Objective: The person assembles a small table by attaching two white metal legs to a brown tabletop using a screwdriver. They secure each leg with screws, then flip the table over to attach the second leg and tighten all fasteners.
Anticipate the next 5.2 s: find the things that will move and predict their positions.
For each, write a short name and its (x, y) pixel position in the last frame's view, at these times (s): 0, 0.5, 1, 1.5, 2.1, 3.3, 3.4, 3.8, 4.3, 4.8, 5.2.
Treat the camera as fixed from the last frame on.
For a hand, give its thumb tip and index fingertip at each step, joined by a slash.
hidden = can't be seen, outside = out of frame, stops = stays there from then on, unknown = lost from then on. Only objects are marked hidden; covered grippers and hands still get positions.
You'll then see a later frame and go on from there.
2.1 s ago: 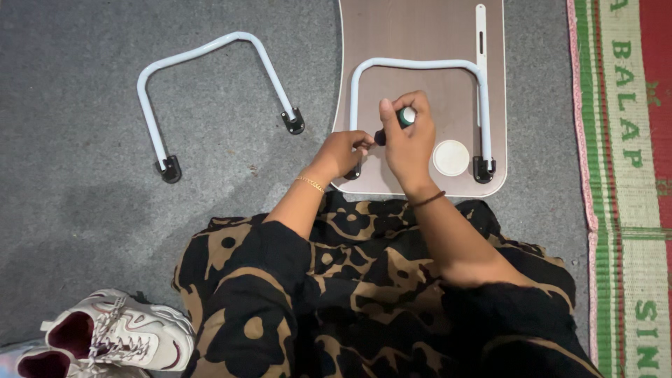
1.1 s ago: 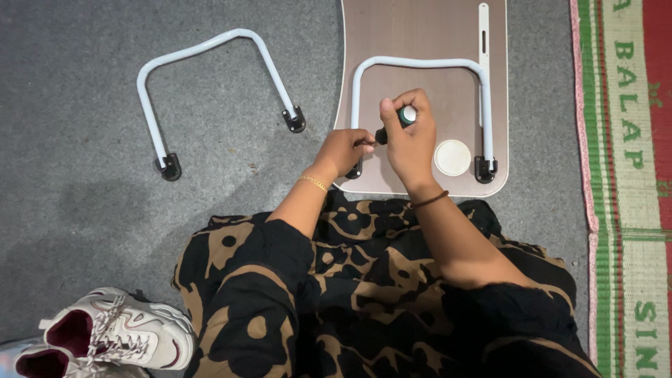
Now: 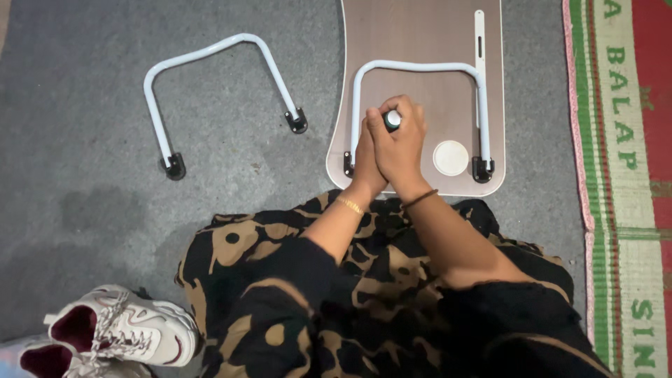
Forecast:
screwdriver with black and green handle: (390, 124) (383, 125) (377, 120) (370, 108) hidden hidden hidden (383, 126) hidden hidden hidden
left hand: (399, 134)/(388, 114) (396, 131)/(387, 95) (407, 132)/(386, 99) (392, 130)/(370, 96) (401, 123)/(392, 107) (409, 121)/(395, 116) (418, 124)/(396, 106) (407, 137)/(399, 105) (397, 141)/(397, 123) (404, 135)/(396, 120) (370, 115)/(375, 113)
right hand: (368, 113)/(381, 114) (363, 113)/(392, 96) (365, 101)/(392, 95) (363, 121)/(387, 99) (369, 107)/(379, 93) (374, 110)/(394, 110) (381, 107)/(402, 114) (394, 138)/(396, 115) (386, 150)/(383, 133) (382, 136)/(401, 129) (361, 128)/(375, 121)

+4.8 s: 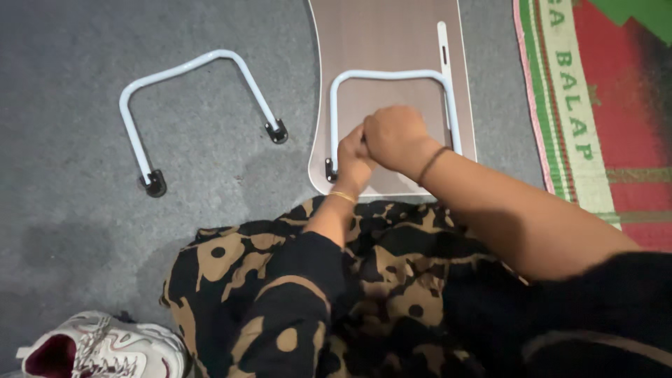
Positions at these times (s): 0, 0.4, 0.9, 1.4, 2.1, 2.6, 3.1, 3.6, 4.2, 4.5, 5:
brown tabletop with one white leg attached: (388, 81) (388, 81) (388, 81) (388, 81) (388, 81) (388, 81) (388, 81) (388, 81) (398, 82) (380, 76) (389, 66)
screwdriver with black and green handle: hidden hidden hidden (369, 156) hidden hidden hidden hidden (404, 110) (512, 152) (453, 187)
left hand: (385, 147)/(376, 133) (351, 129)/(356, 127) (377, 147)/(370, 132) (376, 174)/(384, 156) (360, 144)/(356, 130) (371, 153)/(368, 152) (362, 149)/(356, 136) (377, 157)/(377, 152) (352, 178)/(325, 174) (349, 187)/(326, 192) (322, 159)/(302, 157)
right hand: (364, 147)/(382, 140) (345, 140)/(357, 133) (328, 148)/(336, 148) (379, 107)/(378, 132) (301, 143)/(332, 152) (353, 102)/(351, 136) (311, 136)/(332, 155) (360, 103)/(352, 136) (430, 52)/(422, 86) (434, 142)/(449, 122) (423, 155)/(434, 166)

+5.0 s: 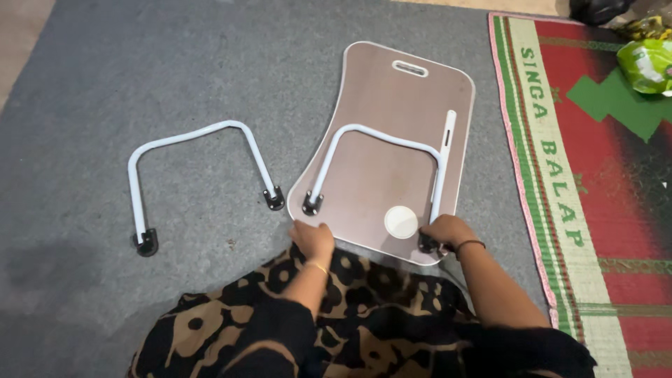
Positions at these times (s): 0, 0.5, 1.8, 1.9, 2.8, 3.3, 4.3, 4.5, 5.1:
brown tabletop with one white leg attached: (393, 145) (430, 149) (418, 132) (413, 137) (357, 166) (380, 154) (388, 165) stops
white U-shaped metal leg: (187, 135) (187, 135) (187, 135) (187, 135) (187, 135) (187, 135) (185, 141) (185, 137) (282, 100)
screwdriver with black and green handle: (454, 269) (408, 262) (509, 227) (493, 233) (512, 278) (525, 307) (342, 224) (330, 218) hidden
left hand: (320, 224)/(299, 219) (343, 169)/(320, 145) (367, 221)/(363, 188) (353, 216)/(348, 183) (350, 253)/(306, 222) (319, 210)/(305, 174) (184, 220)/(140, 213) (159, 230)/(138, 220) (220, 195)/(206, 175)
right hand: (423, 231)/(434, 243) (375, 219)/(375, 234) (445, 214)/(458, 195) (433, 229)/(442, 215) (453, 233)/(477, 207) (435, 265)/(451, 247) (273, 215)/(290, 201) (272, 199)/(282, 194) (359, 192)/(369, 185)

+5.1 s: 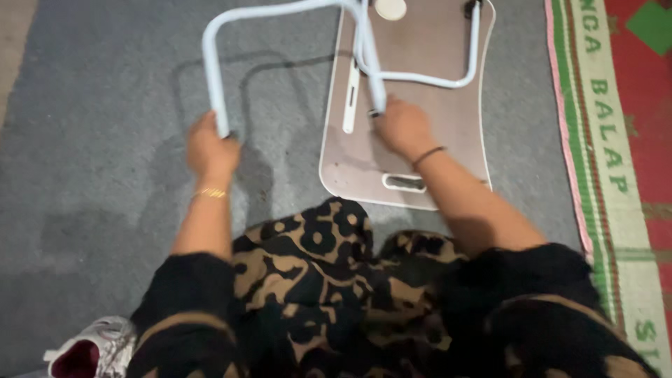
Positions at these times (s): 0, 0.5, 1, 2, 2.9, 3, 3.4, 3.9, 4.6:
white U-shaped metal leg: (286, 8) (415, 62) (413, 71) (417, 69) (417, 70) (416, 69) (422, 70) stops
screwdriver with black and green handle: hidden hidden hidden (578, 152) (551, 152) (560, 152) (581, 167) (578, 168) (551, 153)
left hand: (231, 133)/(214, 112) (343, 147)/(334, 125) (344, 154)/(336, 132) (461, 194)/(456, 164) stops
right hand: (379, 116)/(389, 108) (473, 164)/(486, 159) (465, 173)/(479, 166) (630, 83)/(607, 104) (576, 97)/(565, 112) (591, 100)/(580, 114) (619, 119)/(606, 131) (610, 122)/(599, 134) (567, 104)/(562, 118)

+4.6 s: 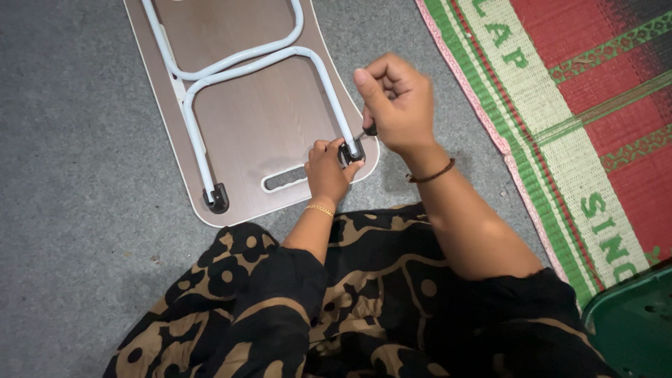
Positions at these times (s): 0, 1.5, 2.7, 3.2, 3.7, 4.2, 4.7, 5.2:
screwdriver with black and green handle: (371, 129) hidden (451, 187) (447, 185) (452, 185) (474, 196) stops
left hand: (362, 167)/(344, 141) (362, 134)/(365, 131) (346, 152)/(349, 140) (346, 152)/(350, 141) (344, 145)/(343, 131) (361, 135)/(363, 135) (360, 135)/(354, 127) (356, 129)/(353, 125)
right hand: (358, 74)/(366, 87) (386, 124)/(390, 116) (373, 176)/(370, 143) (371, 175)/(368, 143) (377, 166)/(379, 138) (388, 139)/(400, 113) (388, 140)/(400, 113) (384, 141)/(394, 114)

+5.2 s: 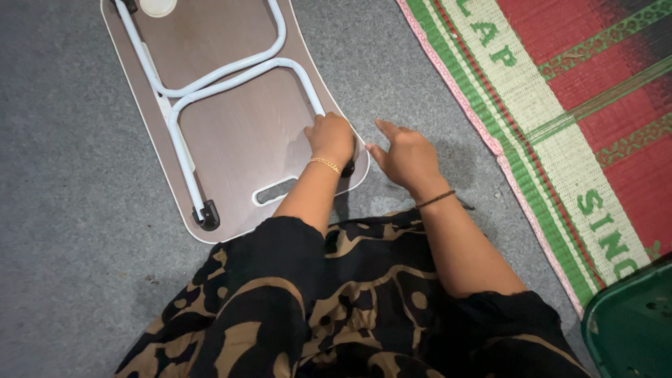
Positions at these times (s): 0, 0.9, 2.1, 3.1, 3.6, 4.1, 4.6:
white U-shaped metal leg: (230, 82) (233, 78) (231, 79) (228, 69) stops
screwdriver with black and green handle: (462, 204) (375, 137) (376, 143) (420, 144) (422, 144) (430, 141) (428, 143)
left hand: (343, 134)/(341, 130) (351, 145)/(315, 104) (348, 144)/(311, 102) (342, 136)/(322, 108) (344, 134)/(323, 111) stops
right hand: (367, 149)/(377, 121) (374, 75)/(372, 62) (371, 85)/(370, 74) (348, 136)/(350, 134) (352, 135)/(358, 136) (363, 125)/(365, 125) (358, 129)/(359, 131)

